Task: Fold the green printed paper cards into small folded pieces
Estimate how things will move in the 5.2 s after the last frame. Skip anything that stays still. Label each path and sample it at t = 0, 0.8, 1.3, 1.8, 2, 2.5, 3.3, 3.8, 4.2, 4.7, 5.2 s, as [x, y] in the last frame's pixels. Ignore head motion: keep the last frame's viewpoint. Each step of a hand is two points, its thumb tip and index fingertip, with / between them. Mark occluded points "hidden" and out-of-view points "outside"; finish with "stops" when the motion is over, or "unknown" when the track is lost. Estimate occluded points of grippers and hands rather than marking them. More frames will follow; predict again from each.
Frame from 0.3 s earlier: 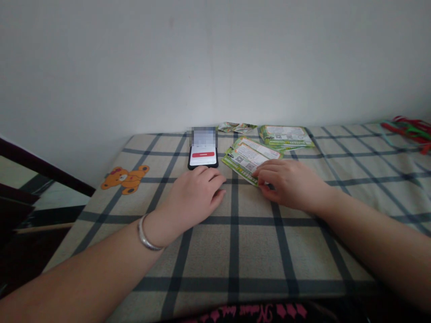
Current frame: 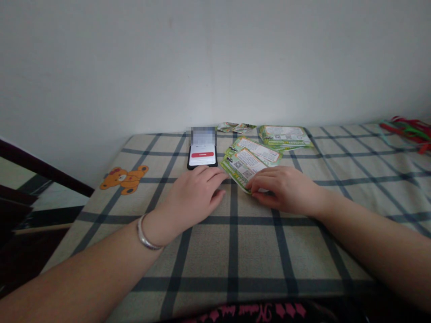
green printed paper card: [245, 169] [245, 178] [244, 185] [245, 194] [243, 196] [242, 195] [240, 194] stops
left hand: [223, 191]/[229, 177] [227, 196]/[233, 186] [223, 188]/[226, 178] [223, 189]/[226, 181] [220, 189]/[229, 184] [223, 188]/[229, 186] [215, 187]/[217, 184] [219, 190]/[219, 186] [224, 195]/[217, 182] stops
right hand: [255, 195]/[251, 194] [267, 195]/[259, 195] [265, 205]/[258, 212] [269, 212]/[255, 218] [265, 211]/[253, 216] [244, 199]/[240, 200] [241, 193]/[242, 191] [239, 193]/[240, 190] [240, 191]/[240, 190] [237, 188]/[238, 186] [237, 187]/[236, 180]

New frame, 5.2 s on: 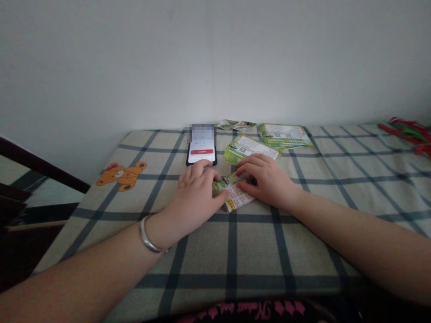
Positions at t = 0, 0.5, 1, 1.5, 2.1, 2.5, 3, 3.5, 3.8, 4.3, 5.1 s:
green printed paper card: [238, 189] [238, 190] [238, 190] [239, 194] [242, 197] [243, 197] [240, 194] [239, 192] [239, 187] [237, 185] [235, 183]
left hand: [225, 191]/[217, 180] [225, 191]/[219, 179] [227, 193]/[220, 181] [228, 196]/[225, 184] [230, 197]/[229, 185] [230, 194]/[228, 186] [222, 186]/[227, 175] [223, 180]/[225, 173] [224, 185]/[225, 172] [220, 179]/[225, 169] [218, 176]/[222, 170]
right hand: [238, 184]/[237, 177] [238, 187]/[239, 174] [238, 187]/[240, 173] [239, 189]/[242, 178] [241, 192]/[243, 185] [242, 190]/[245, 185] [243, 189]/[238, 171] [246, 182]/[244, 179] [248, 176]/[250, 175] [247, 183]/[252, 169] [247, 186]/[247, 165]

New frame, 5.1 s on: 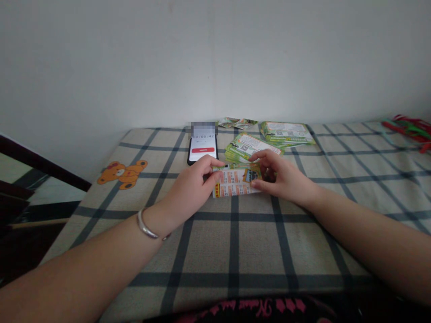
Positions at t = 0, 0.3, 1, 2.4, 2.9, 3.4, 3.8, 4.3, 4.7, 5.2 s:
left hand: [220, 174]/[224, 168] [220, 172]/[222, 166] [222, 173]/[223, 165] [222, 170]/[219, 168] [220, 175]/[218, 176] [220, 178]/[218, 179] [220, 178]/[218, 178] [219, 178]/[221, 175] [223, 185]/[220, 185] [223, 193]/[220, 183]
right hand: [249, 184]/[250, 163] [248, 187]/[246, 163] [249, 179]/[244, 164] [249, 175]/[249, 163] [249, 179]/[247, 172] [248, 180]/[245, 174] [247, 180]/[244, 173] [246, 181]/[242, 180] [245, 184]/[240, 184] [245, 189]/[240, 185]

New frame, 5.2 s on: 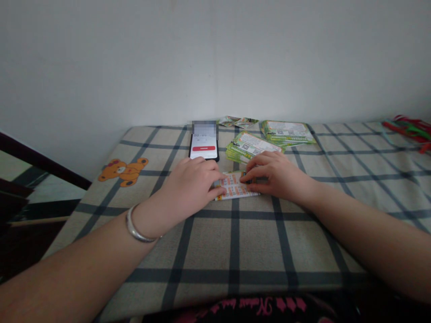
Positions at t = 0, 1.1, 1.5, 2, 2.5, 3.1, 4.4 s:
left hand: [225, 190]/[222, 181] [221, 193]/[222, 181] [225, 192]/[220, 183] [225, 193]/[220, 184] [227, 193]/[220, 183] [228, 193]/[220, 182] [219, 198]/[225, 179]
right hand: [246, 187]/[241, 182] [251, 193]/[240, 196] [247, 196]/[234, 196] [243, 200]/[229, 199] [245, 200]/[236, 202] [257, 199]/[250, 203] [272, 195]/[262, 205]

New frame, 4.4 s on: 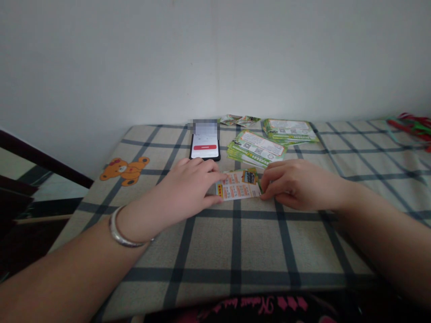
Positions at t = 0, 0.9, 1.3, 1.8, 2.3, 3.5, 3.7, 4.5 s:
green printed paper card: [238, 185] [239, 185] [238, 185] [238, 177] stops
left hand: [221, 197]/[226, 178] [217, 199]/[226, 180] [218, 199]/[227, 181] [226, 190]/[238, 189] [228, 193]/[237, 190] [218, 188]/[232, 193] [217, 188]/[230, 193] [206, 188]/[220, 195]
right hand: [274, 195]/[265, 205] [266, 190]/[257, 192] [257, 199]/[248, 196] [256, 191]/[244, 191] [253, 192]/[242, 191] stops

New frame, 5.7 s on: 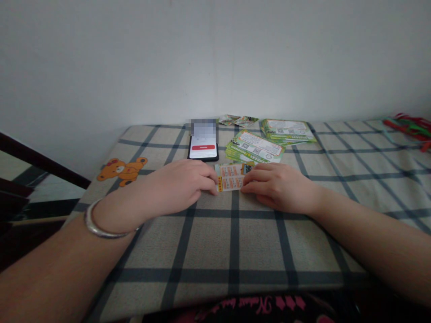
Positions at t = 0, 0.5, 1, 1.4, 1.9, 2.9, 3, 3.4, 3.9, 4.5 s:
green printed paper card: [236, 177] [236, 176] [237, 176] [236, 176] [237, 176] [236, 176] [236, 176] [237, 176] [242, 180] [244, 183]
left hand: [201, 186]/[217, 196] [211, 193]/[228, 193] [206, 191]/[224, 194] [203, 187]/[218, 195] [206, 189]/[213, 197] [218, 191]/[219, 188] [219, 190]/[218, 188] [214, 187]/[215, 186] [218, 184]/[218, 184] [223, 194]/[234, 194]
right hand: [252, 195]/[243, 193] [247, 195]/[230, 189] [253, 193]/[242, 193] [267, 186]/[256, 194] [280, 182]/[270, 193] [262, 186]/[254, 185] [260, 189]/[254, 186] [260, 187]/[250, 185] [261, 193]/[250, 195] [255, 198]/[246, 196]

